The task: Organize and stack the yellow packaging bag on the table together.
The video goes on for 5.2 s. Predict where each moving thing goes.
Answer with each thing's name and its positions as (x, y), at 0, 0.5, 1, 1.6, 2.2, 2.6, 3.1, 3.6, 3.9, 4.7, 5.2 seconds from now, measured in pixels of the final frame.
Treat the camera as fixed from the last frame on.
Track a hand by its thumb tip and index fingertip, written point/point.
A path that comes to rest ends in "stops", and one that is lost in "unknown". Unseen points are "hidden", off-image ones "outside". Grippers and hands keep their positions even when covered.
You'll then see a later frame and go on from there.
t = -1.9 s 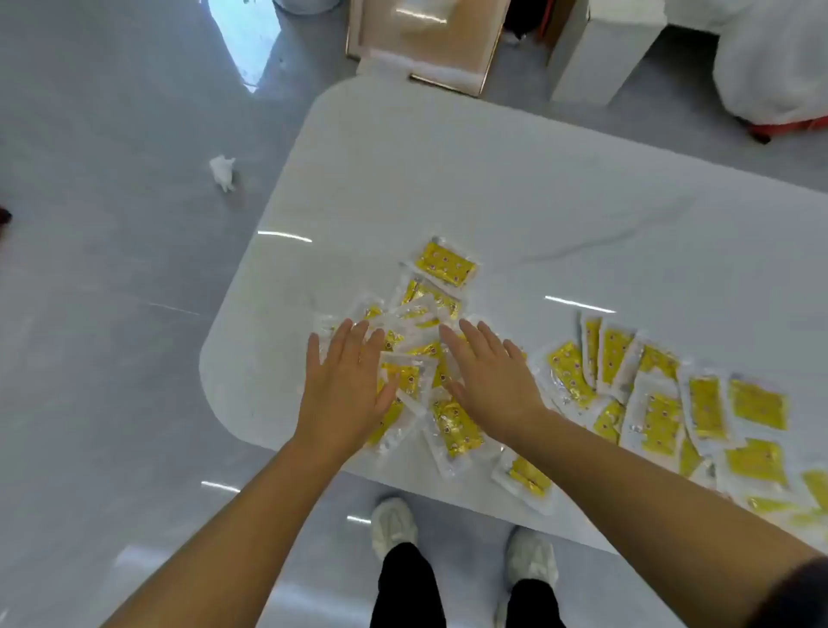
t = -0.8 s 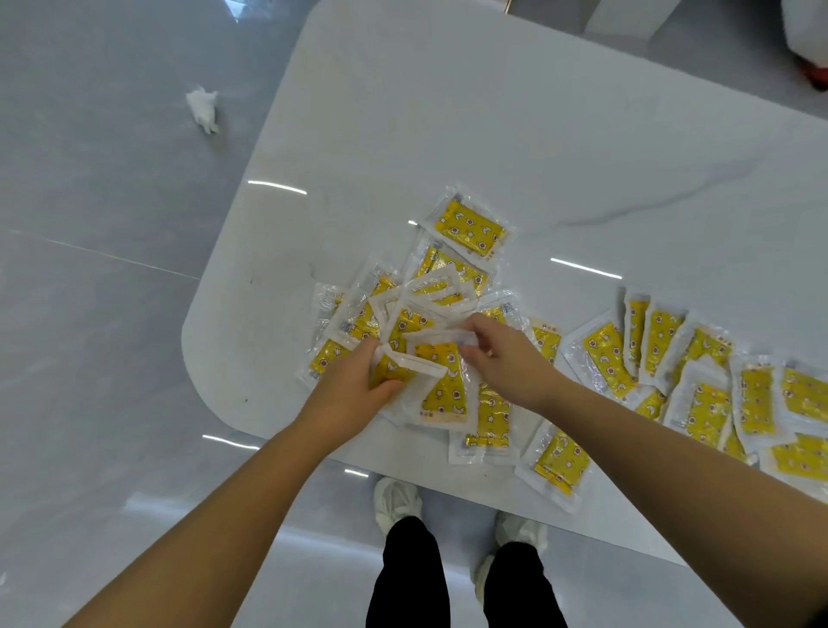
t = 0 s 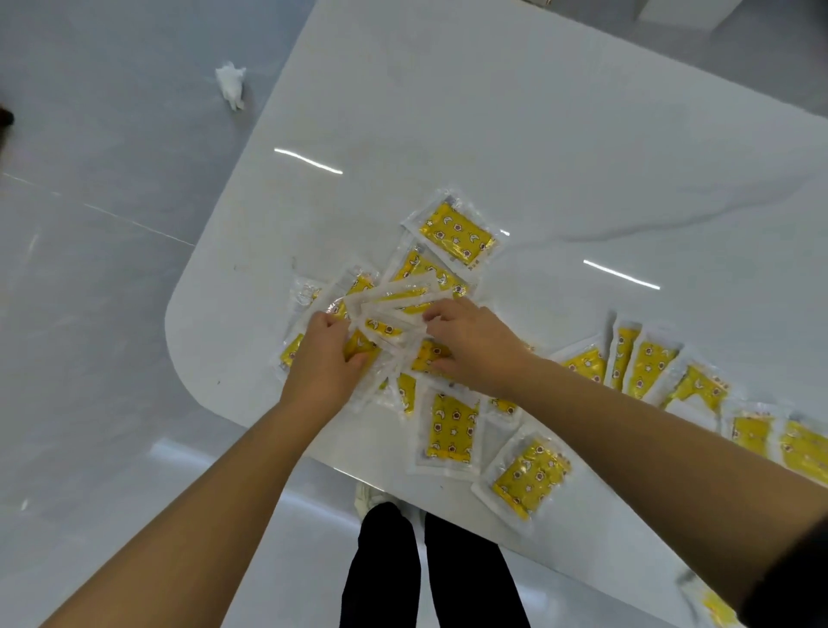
yellow packet with clear border: (361, 350) (343, 340) (336, 161) (419, 69) (440, 88) stops
yellow packet with clear border: (433, 354) (429, 336) (483, 168) (536, 83) stops
yellow packet with clear border: hidden (408, 372) (408, 372) (408, 372) (408, 372) (408, 372) (408, 372) (404, 359) (380, 322) (397, 292) (504, 204)
yellow packet with clear border: (457, 234) (457, 234) (457, 234) (457, 234) (457, 234) (447, 227) (464, 231) (489, 251) (480, 287) (488, 322) (633, 191)
yellow packet with clear border: hidden hidden (465, 354) (465, 354) (465, 354) (465, 354) (465, 354) (465, 354) (465, 354) (473, 363) (575, 211)
left hand: (364, 349)/(353, 340) (350, 342)/(343, 340) (345, 145)/(336, 135) (414, 65)/(405, 49) (396, 207)/(397, 196) (416, 335)/(396, 294) (420, 351)/(404, 300) (396, 322)/(384, 326) (369, 286)/(352, 292) (386, 255)/(372, 261) (488, 179)/(481, 173)
right hand: (429, 357)/(425, 334) (428, 339)/(431, 322) (477, 158)/(474, 154) (536, 71)/(556, 63) (473, 210)/(477, 179) (446, 254)/(463, 215) (467, 260)/(483, 209) (497, 270)/(509, 241) (485, 297)/(487, 256) (498, 319)/(516, 312) (632, 189)/(625, 173)

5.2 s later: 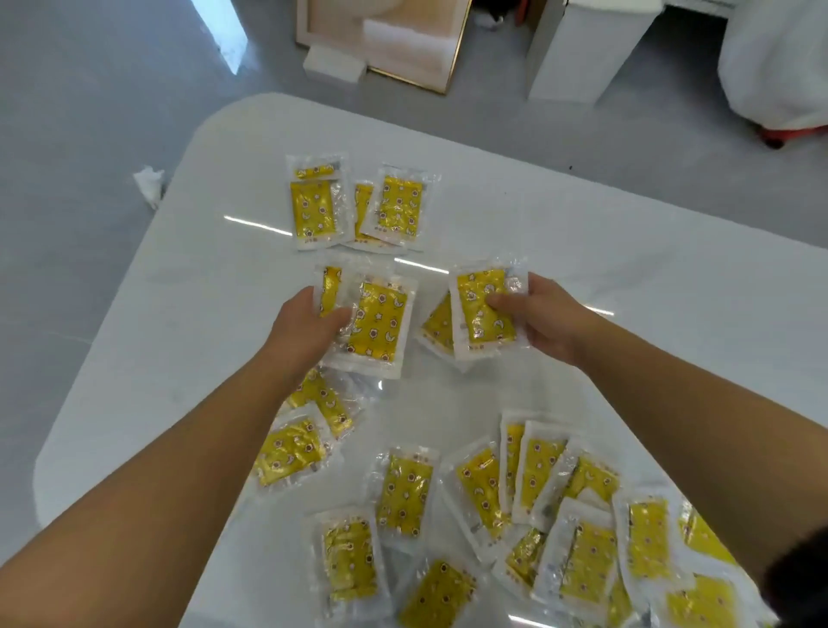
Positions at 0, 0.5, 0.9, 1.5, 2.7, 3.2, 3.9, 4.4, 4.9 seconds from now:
yellow packet with clear border: (378, 320) (444, 227) stops
yellow packet with clear border: (485, 307) (513, 236) stops
yellow packet with clear border: (442, 324) (481, 229) stops
yellow packet with clear border: (288, 449) (288, 449) (288, 449) (180, 509) (237, 438) (261, 413) (540, 256) (534, 264) (534, 264)
yellow packet with clear border: (303, 456) (303, 456) (303, 456) (272, 460) (318, 416) (384, 379) (635, 256) (611, 253) (611, 253)
left hand: (349, 307)/(345, 299) (400, 276)/(379, 258) (298, 415)/(291, 395) (230, 492)/(187, 447) (242, 440)/(232, 444) (271, 406)/(267, 396) (553, 245)/(505, 217) (514, 306)/(504, 287) (335, 436)/(335, 425)
right hand: (487, 303)/(481, 286) (521, 266)/(542, 240) (427, 386)/(418, 361) (312, 479)/(290, 433) (325, 412)/(317, 388) (379, 384)/(399, 370) (641, 254)/(651, 237) (619, 315)/(612, 302) (446, 406)/(440, 393)

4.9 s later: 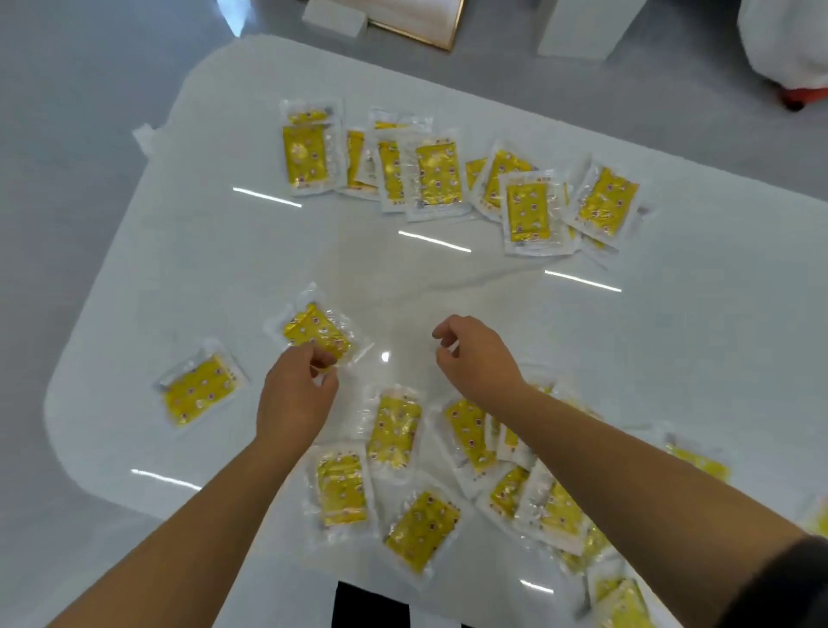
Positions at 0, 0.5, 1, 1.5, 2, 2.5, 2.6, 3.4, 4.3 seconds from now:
yellow packet with clear border: (201, 390) (213, 376) (225, 374) (263, 414) (326, 474) (326, 462) (323, 460) (377, 378) (618, 217)
yellow packet with clear border: (317, 333) (316, 334) (320, 333) (365, 339) (389, 404) (384, 408) (386, 408) (500, 344) (718, 226)
yellow packet with clear border: (342, 489) (342, 489) (342, 489) (342, 489) (342, 489) (354, 495) (355, 492) (414, 384) (643, 202)
yellow packet with clear border: (395, 430) (395, 430) (395, 430) (395, 430) (395, 430) (388, 456) (387, 457) (458, 369) (686, 216)
left hand: (331, 371)/(332, 361) (234, 387)/(190, 351) (242, 378)/(221, 370) (278, 410)/(276, 405) (328, 477)/(318, 471) (313, 460)/(318, 453) (311, 461)/(316, 452) (394, 371)/(388, 352) (630, 220)/(613, 223)
right hand: (439, 346)/(434, 335) (322, 333)/(346, 293) (331, 335)/(343, 313) (361, 345)/(370, 335) (403, 404)/(406, 398) (398, 410)/(395, 405) (398, 414)/(399, 411) (495, 343)/(496, 333) (724, 250)/(726, 245)

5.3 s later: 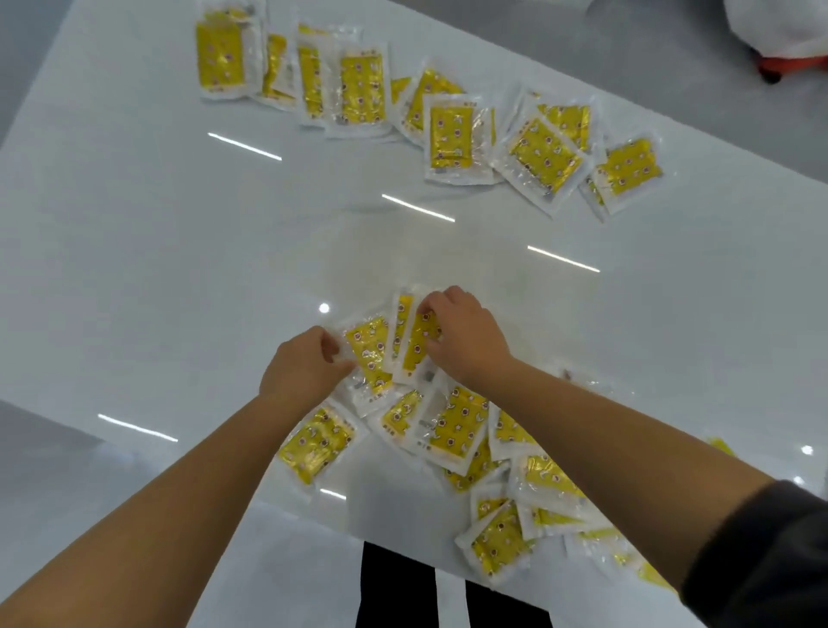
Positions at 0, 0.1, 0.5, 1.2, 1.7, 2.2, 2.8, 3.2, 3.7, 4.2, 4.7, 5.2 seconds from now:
yellow packet with clear border: (422, 339) (420, 339) (428, 341) (469, 313) (474, 315) (465, 336) (443, 345) (428, 362) (468, 317) (614, 196) (533, 171) (552, 164)
yellow packet with clear border: (402, 324) (402, 324) (405, 325) (432, 285) (444, 299) (429, 331) (405, 340) (392, 360) (432, 308) (588, 177) (495, 115) (493, 116)
yellow packet with clear border: (370, 352) (370, 352) (370, 352) (370, 352) (370, 352) (384, 359) (326, 394) (331, 431) (334, 333) (501, 169) (415, 114) (415, 116)
yellow packet with clear border: (317, 443) (317, 443) (317, 443) (317, 443) (317, 443) (317, 443) (317, 443) (340, 444) (366, 336) (540, 161) (448, 91) (453, 89)
left hand: (354, 357)/(337, 350) (354, 360)/(335, 346) (385, 327)/(373, 314) (421, 284)/(429, 282) (459, 301)/(453, 301) (356, 369)/(389, 319) (329, 402)/(315, 392) (326, 447)/(314, 429) (347, 327)/(319, 300) (511, 163)/(486, 143) (408, 135)/(382, 132) (448, 268)/(445, 268)
right hand: (428, 332)/(421, 308) (427, 332)/(419, 294) (454, 309)/(450, 305) (486, 269)/(491, 271) (477, 302)/(474, 304) (456, 327)/(460, 320) (431, 334)/(437, 326) (416, 352)/(425, 347) (459, 315)/(461, 310) (613, 190)/(612, 184) (518, 139)/(528, 143) (519, 270)/(520, 270)

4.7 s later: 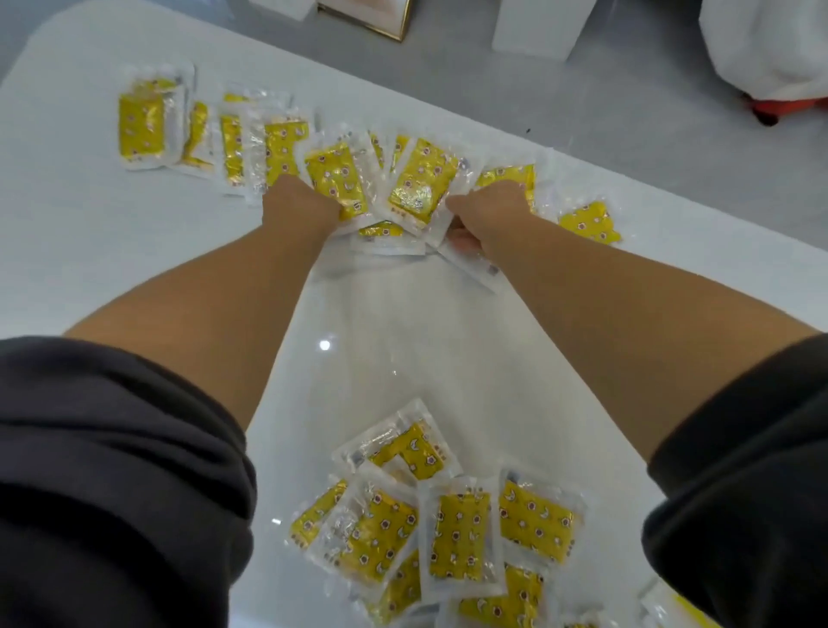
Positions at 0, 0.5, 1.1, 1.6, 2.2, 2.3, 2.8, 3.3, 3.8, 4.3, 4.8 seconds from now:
yellow packet with clear border: (468, 240) (486, 233) (486, 233) (486, 233) (486, 233) (486, 233) (486, 233) (486, 233) (486, 233) hidden hidden
yellow packet with clear border: (409, 452) (409, 452) (401, 456) (437, 471) (443, 494) (448, 497) (444, 511) (416, 487) (463, 453) (598, 278) (569, 267)
yellow packet with clear border: (317, 514) (317, 514) (326, 510) (334, 506) (383, 515) (384, 514) (315, 532) (318, 532) (334, 501) (484, 269) (499, 234)
yellow packet with clear border: (375, 535) (375, 535) (375, 535) (375, 535) (405, 510) (405, 509) (342, 503) (344, 499) (365, 472) (511, 259) (502, 271)
yellow packet with clear border: (461, 535) (461, 535) (461, 535) (461, 535) (461, 535) (461, 535) (461, 535) (462, 548) (433, 466) (555, 260) (560, 224)
left hand: (331, 202)/(306, 198) (365, 352)/(360, 352) (368, 510)/(340, 527) (313, 478)/(312, 492) (392, 529)/(362, 472) (392, 526)/(360, 469) (336, 506)/(327, 484) (346, 505)/(331, 481) (341, 487)/(343, 457) (472, 252)/(462, 245) (472, 282)/(469, 288)
right hand: (448, 206)/(457, 211) (448, 354)/(450, 353) (413, 432)/(431, 436) (458, 489)/(451, 466) (444, 494)/(441, 468) (449, 495)/(445, 472) (449, 511)/(444, 477) (464, 511)/(433, 514) (462, 460)/(480, 422) (593, 278)/(606, 270) (570, 299)/(573, 322)

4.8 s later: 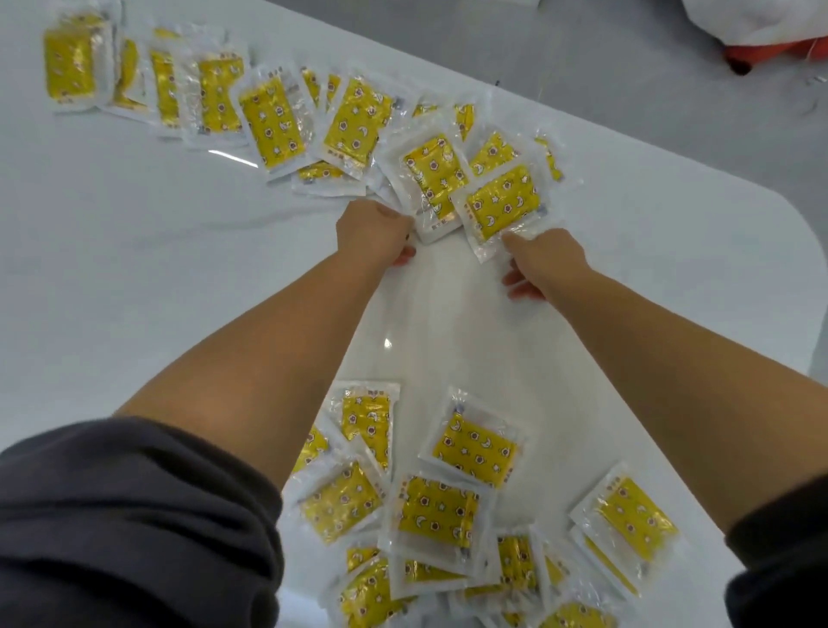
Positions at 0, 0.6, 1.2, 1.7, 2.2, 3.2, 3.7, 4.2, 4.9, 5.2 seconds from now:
yellow packet with clear border: (310, 448) (296, 441) (284, 453) (355, 497) (357, 469) (276, 121) (279, 171) (281, 184) stops
yellow packet with clear border: (340, 501) (340, 501) (340, 501) (345, 512) (350, 490) (305, 133) (312, 179) hidden hidden hidden
yellow packet with clear border: (366, 427) (366, 427) (357, 405) (464, 437) (458, 432) (403, 115) (384, 134) stops
yellow packet with clear border: (476, 449) (476, 449) (476, 449) (479, 466) (469, 453) (349, 119) (336, 115) (336, 115) hidden hidden
yellow packet with clear border: (437, 510) (437, 510) (437, 510) (437, 510) (437, 510) (437, 510) (437, 510) (437, 510) (438, 501) (458, 505)
left hand: (410, 220)/(405, 225) (320, 453)/(279, 405) (308, 445)/(281, 433) (336, 512)/(342, 475) (350, 496)/(356, 461) (267, 91)/(241, 90) (282, 184)/(235, 164) (357, 438)/(333, 409) (396, 507)/(390, 517) (399, 481)/(405, 462)
right hand: (506, 235)/(511, 259) (399, 418)/(403, 396) (352, 401)/(367, 403) (464, 449)/(482, 435) (466, 438)/(471, 418) (377, 106)/(414, 105) (399, 183)/(411, 158) (455, 433)/(452, 407) (442, 510)/(454, 490) (448, 506)/(441, 481)

